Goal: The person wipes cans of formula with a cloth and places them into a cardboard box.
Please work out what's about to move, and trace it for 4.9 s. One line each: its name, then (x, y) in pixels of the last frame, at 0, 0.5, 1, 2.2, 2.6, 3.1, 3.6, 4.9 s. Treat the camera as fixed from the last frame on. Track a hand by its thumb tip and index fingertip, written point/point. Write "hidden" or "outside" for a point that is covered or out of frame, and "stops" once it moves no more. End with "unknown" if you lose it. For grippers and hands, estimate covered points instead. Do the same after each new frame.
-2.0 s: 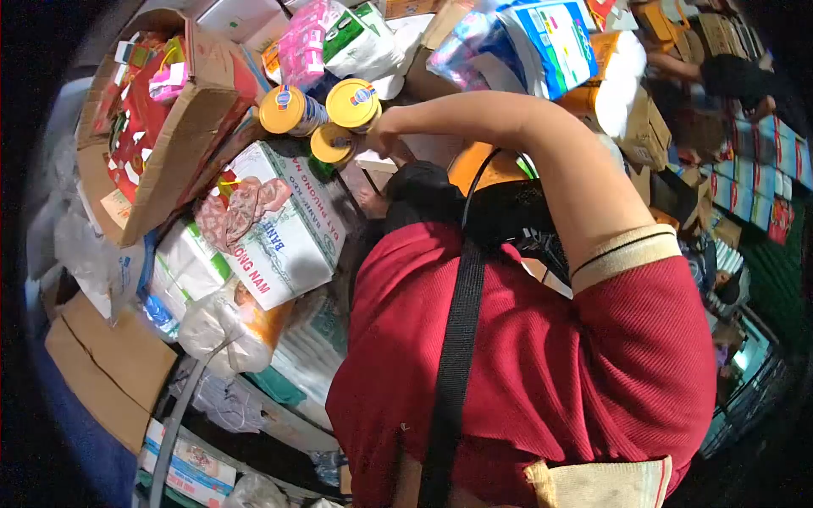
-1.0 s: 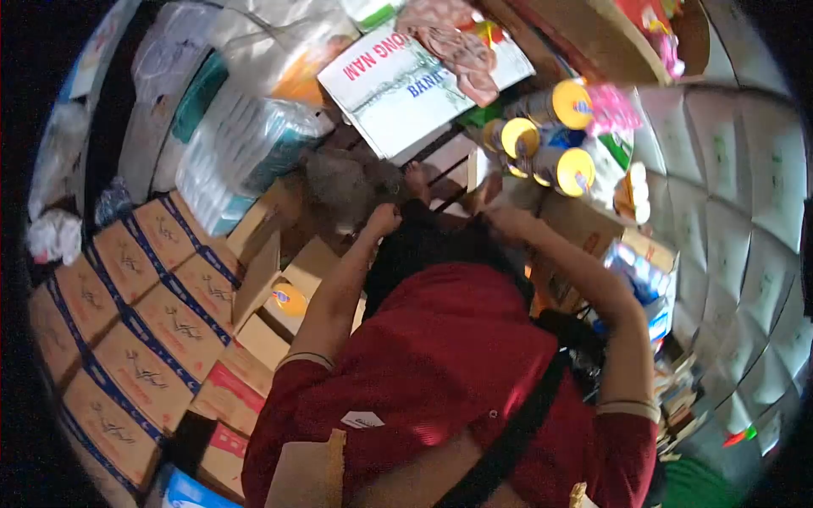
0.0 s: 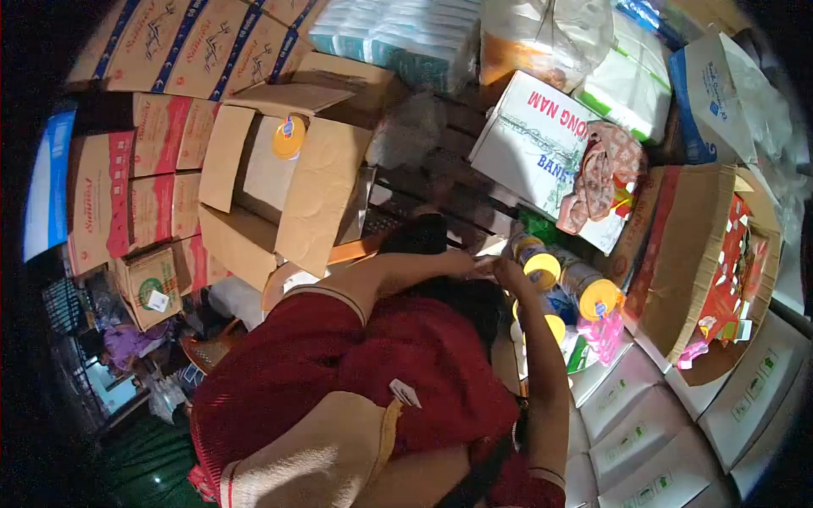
left hand: (470, 278)/(468, 271) (459, 252)/(461, 242) (457, 271)/(456, 271) (452, 273)/(453, 270) (458, 242)/(461, 239) (477, 231)/(482, 230) (504, 273)/(505, 266) (488, 198)/(494, 190)
right hand: (492, 265)/(494, 263) (481, 259)/(483, 258) (468, 255)/(474, 249) (471, 244)/(473, 243) (465, 237)/(466, 236) (499, 242)/(501, 240) (503, 258)/(507, 256) (559, 292)/(571, 291)

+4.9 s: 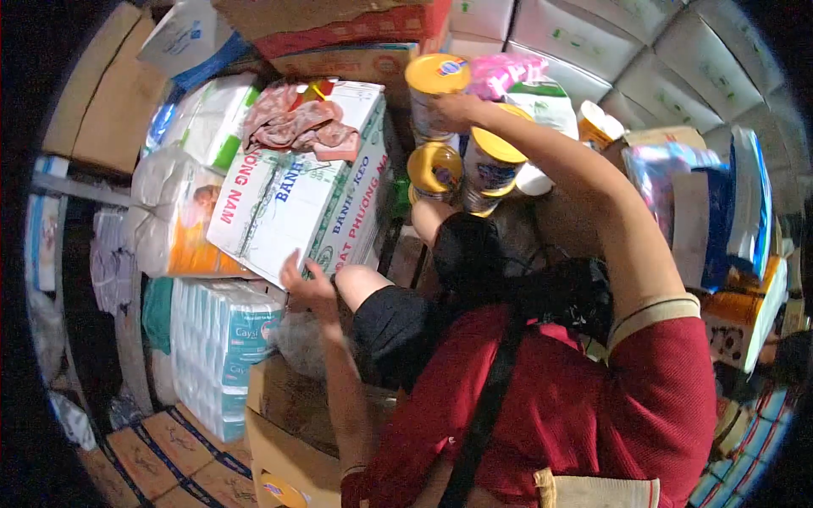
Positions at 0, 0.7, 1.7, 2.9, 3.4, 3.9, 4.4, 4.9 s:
left hand: (312, 260)/(299, 253) (303, 253)/(274, 231) (310, 259)/(276, 239) (308, 261)/(275, 237) (305, 216)/(290, 210) stops
right hand: (438, 131)/(434, 117) (457, 132)/(457, 126) (457, 135)/(460, 127) (454, 96)/(451, 70) (345, 148)/(340, 124) (357, 131)/(350, 110) (401, 107)/(390, 85) (487, 140)/(470, 107)

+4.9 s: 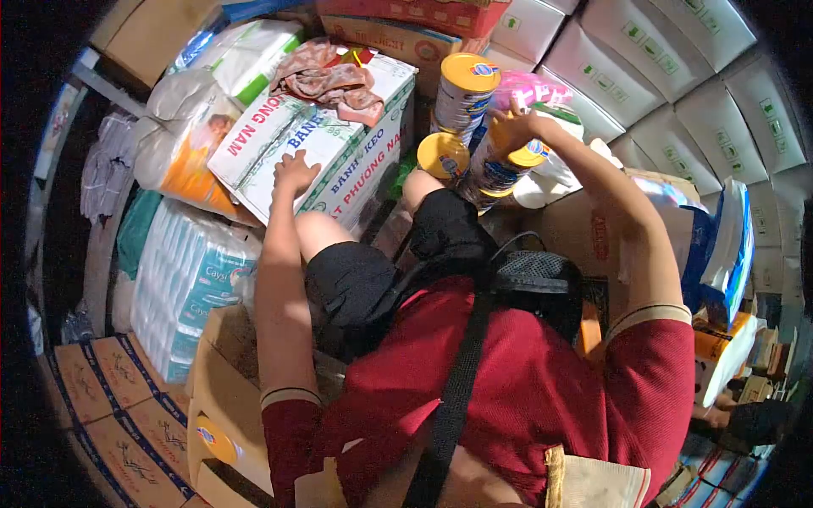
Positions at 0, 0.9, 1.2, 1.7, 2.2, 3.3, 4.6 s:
formula can with yellow lid: (507, 156) (498, 161) (502, 159) (507, 147) (445, 113) (290, 119) (293, 115)
pink patterned cloth: (328, 81) (328, 81) (328, 81) (328, 81) (328, 81) (328, 81) (303, 26)
left hand: (318, 168)/(300, 151) (317, 172)/(304, 156) (315, 171)/(299, 157) (331, 137)/(319, 127) (378, 83)/(371, 66) (303, 77)/(272, 67) (269, 62)/(262, 66)
right hand: (499, 143)/(492, 110) (506, 156)/(504, 109) (499, 153)/(502, 106) (517, 130)/(526, 99) (448, 95)/(432, 49) (311, 116)/(287, 64) outside/(305, 7)

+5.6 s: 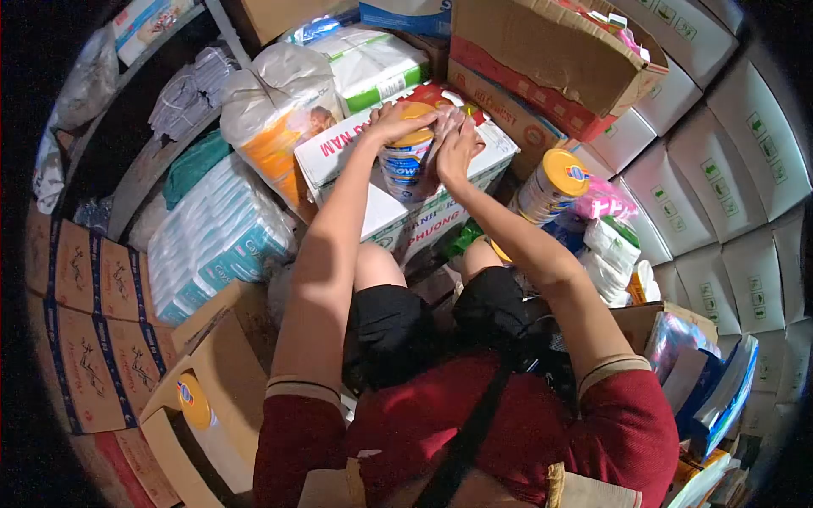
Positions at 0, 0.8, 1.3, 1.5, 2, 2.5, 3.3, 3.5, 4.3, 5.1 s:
pink patterned cloth: (452, 137) (441, 164) (433, 171) (436, 182) (452, 129) (453, 137) (452, 98) (419, 114) (447, 117) (458, 97)
left hand: (431, 121)/(407, 102) (438, 126)/(416, 106) (432, 116)/(411, 104) (435, 130)/(405, 102) (431, 118)/(404, 97) (435, 141)/(404, 96) (430, 148)/(389, 88) (425, 144)/(377, 84) (436, 142)/(386, 101) (394, 104)/(358, 101)
right hand: (450, 129)/(463, 116) (427, 205)/(422, 199) (382, 196)/(372, 181) (391, 214)/(383, 202) (464, 117)/(459, 109) (463, 101)/(449, 100) (446, 80)/(439, 80) (404, 109)/(407, 98) (437, 74)/(423, 85) (463, 57)/(456, 59)

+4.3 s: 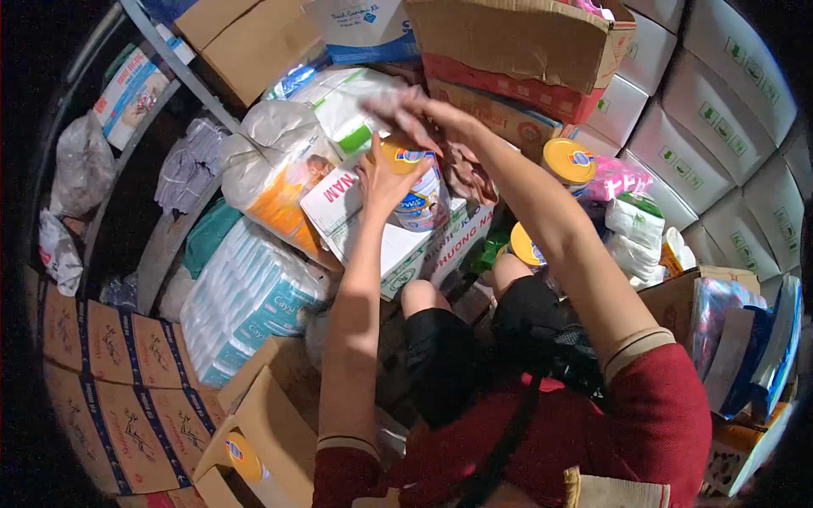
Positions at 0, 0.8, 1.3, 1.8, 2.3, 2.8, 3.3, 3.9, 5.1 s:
formula can with yellow lid: (414, 185) (412, 182) (407, 186) (408, 184) (402, 205) (412, 184) (408, 173) (402, 182) (410, 193)
pink patterned cloth: (432, 137) (436, 114) (435, 158) (453, 125) (384, 124) (346, 156) (367, 192) (369, 168) (388, 173)
left hand: (429, 165)/(370, 136) (378, 137)/(345, 142) (373, 156)/(363, 156) (375, 147)/(358, 148) (290, 82)/(323, 75) (306, 133)/(328, 125) (380, 185)/(357, 186) (363, 142)/(383, 150) (367, 148)/(357, 145)
right hand: (411, 96)/(403, 111) (430, 72)/(425, 76) (387, 135)/(393, 118) (446, 75)/(456, 76) (331, 19)/(325, 28) (391, 148)/(398, 130) (399, 143)/(403, 130) (394, 151)/(398, 133) (388, 126)/(405, 113)

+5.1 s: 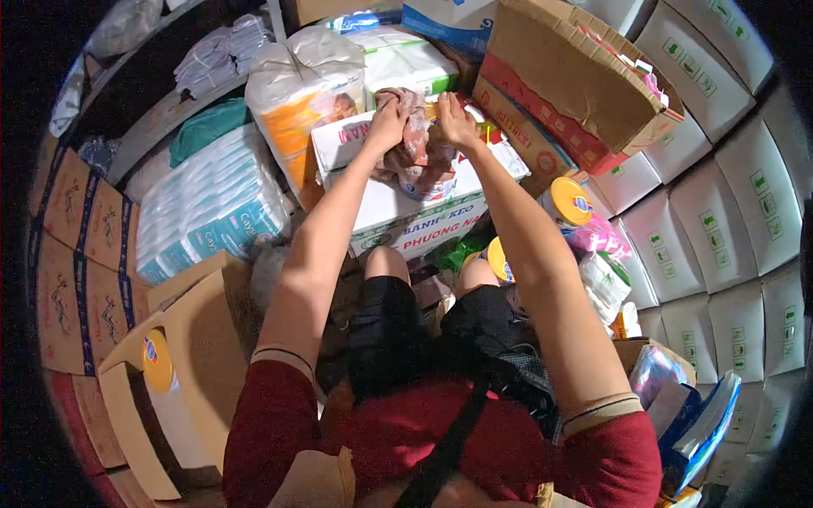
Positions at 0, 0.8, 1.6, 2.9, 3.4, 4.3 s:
formula can with yellow lid: (428, 163) (425, 160) (426, 146) (423, 152) (431, 148) (434, 152)
pink patterned cloth: (414, 137) (468, 92) (455, 154) (440, 124) (487, 163) (472, 165)
left hand: (407, 107)/(398, 101) (423, 72)/(416, 66) (428, 116)/(395, 109) (423, 105)/(425, 107) (427, 114)/(421, 112) (430, 119)/(420, 113)
right hand: (437, 96)/(453, 94) (488, 59)/(486, 54) (463, 104)/(449, 115) (423, 151)/(431, 126) (498, 148)/(498, 145) (479, 139)/(466, 151)

